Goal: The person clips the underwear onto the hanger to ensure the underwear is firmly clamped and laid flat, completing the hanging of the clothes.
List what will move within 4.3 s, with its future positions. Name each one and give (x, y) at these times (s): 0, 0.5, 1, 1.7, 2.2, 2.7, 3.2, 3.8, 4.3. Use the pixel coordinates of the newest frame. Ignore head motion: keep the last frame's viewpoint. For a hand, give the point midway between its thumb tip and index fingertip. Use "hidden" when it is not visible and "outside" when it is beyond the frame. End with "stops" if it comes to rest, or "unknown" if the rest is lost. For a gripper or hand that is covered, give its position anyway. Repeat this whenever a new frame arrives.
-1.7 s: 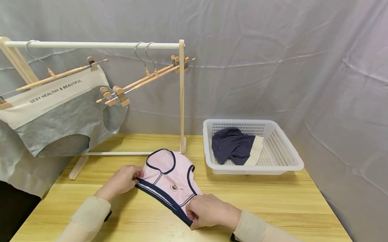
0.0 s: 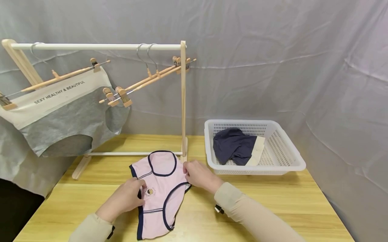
pink underwear with navy trim: (159, 192) (157, 188) (155, 187) (152, 192) (152, 196) (152, 195) (150, 198) (148, 196) (147, 187)
left hand: (146, 197) (142, 189) (142, 186) (142, 184) (141, 174) unknown
right hand: (189, 175) (189, 175) (188, 177) (188, 196) (172, 194) (174, 164) (177, 170) (178, 169) (180, 161)

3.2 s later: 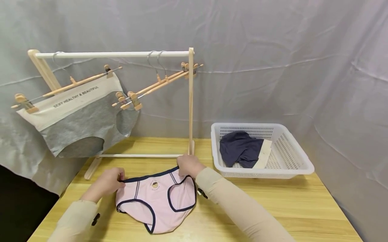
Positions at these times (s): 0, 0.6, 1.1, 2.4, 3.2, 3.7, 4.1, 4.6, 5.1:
pink underwear with navy trim: (158, 198) (156, 197) (156, 187) (163, 190) (160, 192) stops
left hand: (125, 183) (125, 174) (120, 168) (156, 193) (147, 178) (127, 126) (130, 106) (141, 97) (149, 97)
right hand: (184, 171) (185, 171) (187, 162) (191, 184) (187, 189) (186, 163) (192, 138) (193, 125) (192, 121)

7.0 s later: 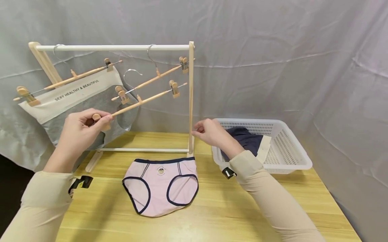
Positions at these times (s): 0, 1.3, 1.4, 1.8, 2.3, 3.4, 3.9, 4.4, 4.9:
wooden clip hanger: (141, 103) (162, 155) (163, 155) (164, 157) (166, 157) (167, 159) (166, 158) stops
left hand: (113, 118) (141, 157) (142, 157) (142, 154) (141, 156) (134, 162) stops
right hand: (194, 130) (191, 152) (190, 151) (189, 150) (189, 148) (143, 158) (143, 156) (141, 156) (139, 150)

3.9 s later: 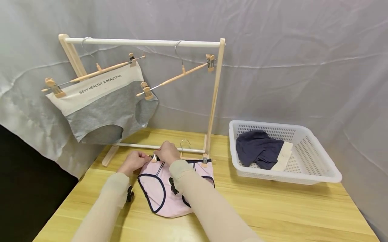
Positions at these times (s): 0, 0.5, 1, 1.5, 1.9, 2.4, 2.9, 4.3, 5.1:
pink underwear with navy trim: (170, 187) (170, 187) (171, 188) (171, 188) (172, 188) (171, 188) (170, 188) (175, 186) (178, 188)
left hand: (150, 160) (150, 161) (149, 160) (150, 159) (151, 159) (150, 159) (150, 158) (146, 158) (202, 156)
right hand: (158, 154) (157, 154) (155, 148) (155, 147) (156, 145) (155, 145) (154, 147) (182, 146) (211, 168)

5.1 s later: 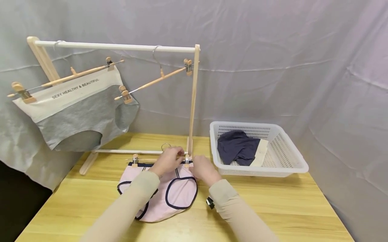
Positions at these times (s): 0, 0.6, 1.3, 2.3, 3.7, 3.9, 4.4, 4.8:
left hand: (185, 157) (189, 159) (185, 154) (185, 149) (184, 152) (181, 153) (152, 156) (144, 171)
right hand: (193, 168) (194, 172) (190, 166) (191, 162) stops

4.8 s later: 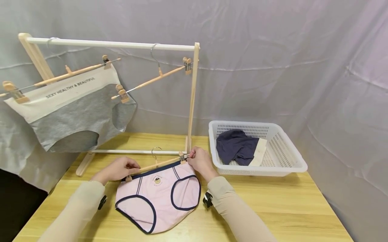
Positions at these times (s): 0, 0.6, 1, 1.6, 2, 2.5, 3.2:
pink underwear with navy trim: (160, 194) (160, 195) (159, 195) (143, 176) (131, 162) (112, 139) hidden
wooden clip hanger: (156, 165) (156, 164) (154, 164) (139, 147) (125, 136) (106, 116) hidden
left hand: (142, 171) (141, 171) (139, 169) (120, 155) (106, 144) (84, 125) unknown
right hand: (191, 159) (191, 159) (190, 155) (191, 129) (192, 115) (192, 110) unknown

